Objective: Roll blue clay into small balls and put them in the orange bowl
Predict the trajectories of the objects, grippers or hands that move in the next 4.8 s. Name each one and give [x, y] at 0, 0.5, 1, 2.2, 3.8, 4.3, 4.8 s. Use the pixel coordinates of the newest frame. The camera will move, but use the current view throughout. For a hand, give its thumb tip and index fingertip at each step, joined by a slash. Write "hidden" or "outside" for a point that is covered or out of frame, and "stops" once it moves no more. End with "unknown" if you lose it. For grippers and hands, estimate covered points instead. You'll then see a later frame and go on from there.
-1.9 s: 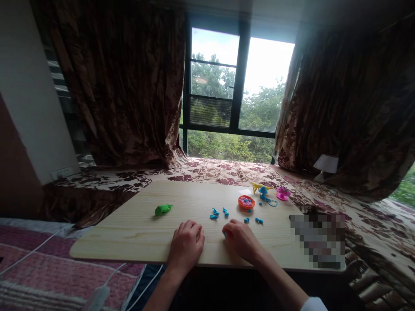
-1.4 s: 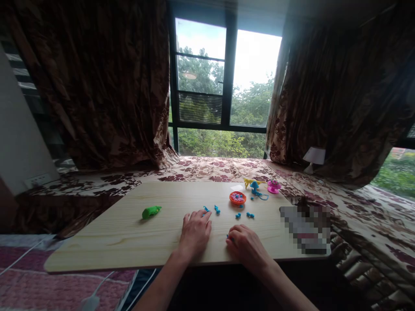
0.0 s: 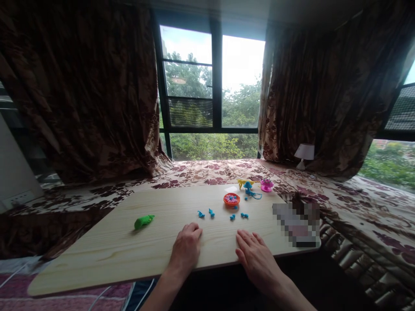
left hand: [198, 235]/[203, 234] [203, 238]/[199, 226] [200, 240]/[195, 227] [204, 235]/[209, 231] [214, 259]/[207, 240] [215, 265]/[209, 244] [208, 268]/[202, 248]
right hand: [239, 252]/[234, 239] [239, 251]/[236, 236] [238, 248]/[237, 232] [238, 235]/[233, 235] [228, 268]/[226, 247] [225, 269]/[222, 251] [234, 270]/[230, 252]

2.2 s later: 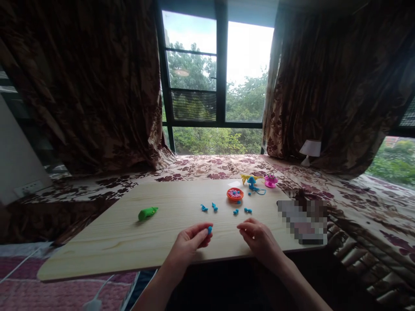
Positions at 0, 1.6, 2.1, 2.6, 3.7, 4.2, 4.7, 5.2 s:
left hand: [208, 229]/[212, 225] [218, 253]/[210, 234] [219, 258]/[212, 237] [211, 261]/[205, 241] [219, 259]/[216, 237] [221, 259]/[219, 237] [219, 262]/[217, 239] [204, 236]/[208, 226]
right hand: [243, 230]/[237, 230] [231, 262]/[230, 242] [228, 263]/[226, 245] [238, 264]/[234, 246] [227, 261]/[224, 240] [228, 267]/[227, 242] [232, 271]/[231, 244] [252, 235]/[246, 225]

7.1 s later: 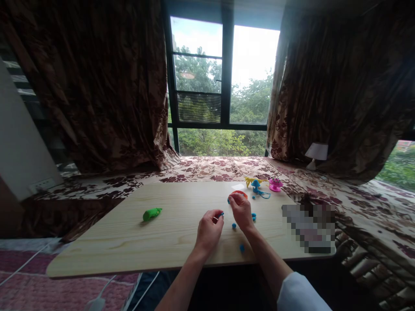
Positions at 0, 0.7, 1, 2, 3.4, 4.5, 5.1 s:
blue clay piece: [221, 214] [225, 227] [213, 225] [212, 227] hidden [234, 223] [232, 218]
blue clay piece: [230, 201] [237, 213] [238, 224] [238, 225] [240, 217] [237, 221] [238, 215]
left hand: [221, 216]/[223, 213] [224, 229]/[228, 222] [213, 226]/[218, 222] [210, 229]/[213, 228] [228, 234]/[238, 223] [231, 229]/[237, 221] [228, 221]/[231, 218]
right hand: [230, 196]/[229, 194] [237, 208]/[236, 206] [239, 220]/[235, 220] outside [245, 220]/[245, 222] [240, 222]/[237, 220] [241, 214]/[238, 212]

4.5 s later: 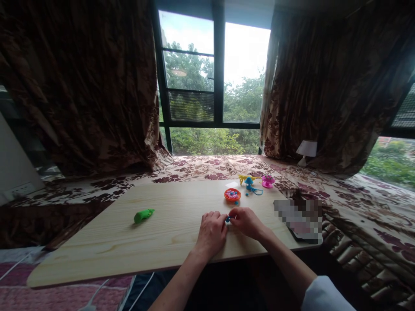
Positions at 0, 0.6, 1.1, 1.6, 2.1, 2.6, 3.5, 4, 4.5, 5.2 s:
blue clay piece: [227, 220] [225, 215] [224, 211] [224, 208] [225, 210] [226, 212] [223, 211] [223, 211] [222, 212] [219, 211]
blue clay piece: [230, 218] [231, 212] [232, 208] [232, 214] [229, 214] [229, 214] [228, 213] [229, 211] [234, 208] [238, 212]
left hand: [224, 226]/[230, 218] [220, 219]/[224, 215] [224, 215]/[226, 213] [226, 209]/[226, 206] [223, 210]/[225, 210] [223, 212]/[225, 210] [222, 213]/[227, 205] [223, 214]/[225, 212] [220, 215]/[222, 212] [219, 213]/[219, 213]
right hand: [232, 219]/[229, 217] [234, 211]/[230, 210] [233, 208]/[230, 207] [235, 216]/[231, 212] [231, 215]/[225, 207] [229, 215]/[224, 211] [230, 214]/[226, 211] [231, 212]/[227, 210] [236, 208]/[234, 206] [238, 225]/[230, 221]

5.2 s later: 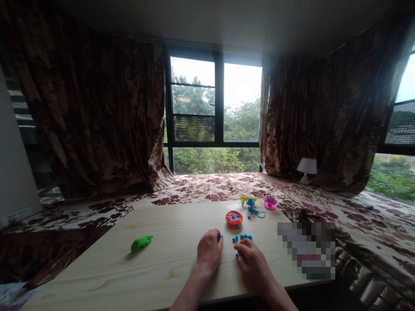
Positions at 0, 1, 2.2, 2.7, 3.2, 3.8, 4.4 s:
left hand: [221, 239]/[222, 239] [198, 270]/[203, 264] [201, 273]/[205, 267] [193, 267]/[206, 256] [192, 268]/[202, 268] [187, 285]/[194, 283] [185, 280]/[188, 284]
right hand: [242, 254]/[233, 249] [237, 279]/[229, 269] [230, 299]/[227, 269] [230, 299]/[230, 267] stops

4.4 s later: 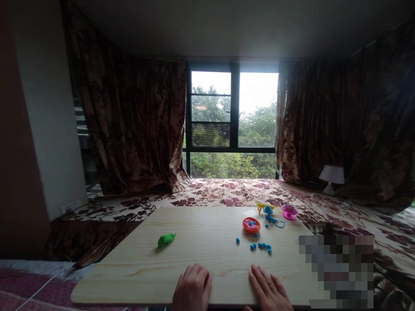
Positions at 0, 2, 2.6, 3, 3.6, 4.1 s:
left hand: [207, 278]/[210, 282] [226, 299]/[221, 274] [226, 296]/[221, 270] [226, 303]/[219, 276] [227, 306]/[222, 275] [220, 304]/[217, 275]
right hand: [250, 305]/[250, 274] [250, 299]/[237, 283] [253, 296]/[239, 280] unknown

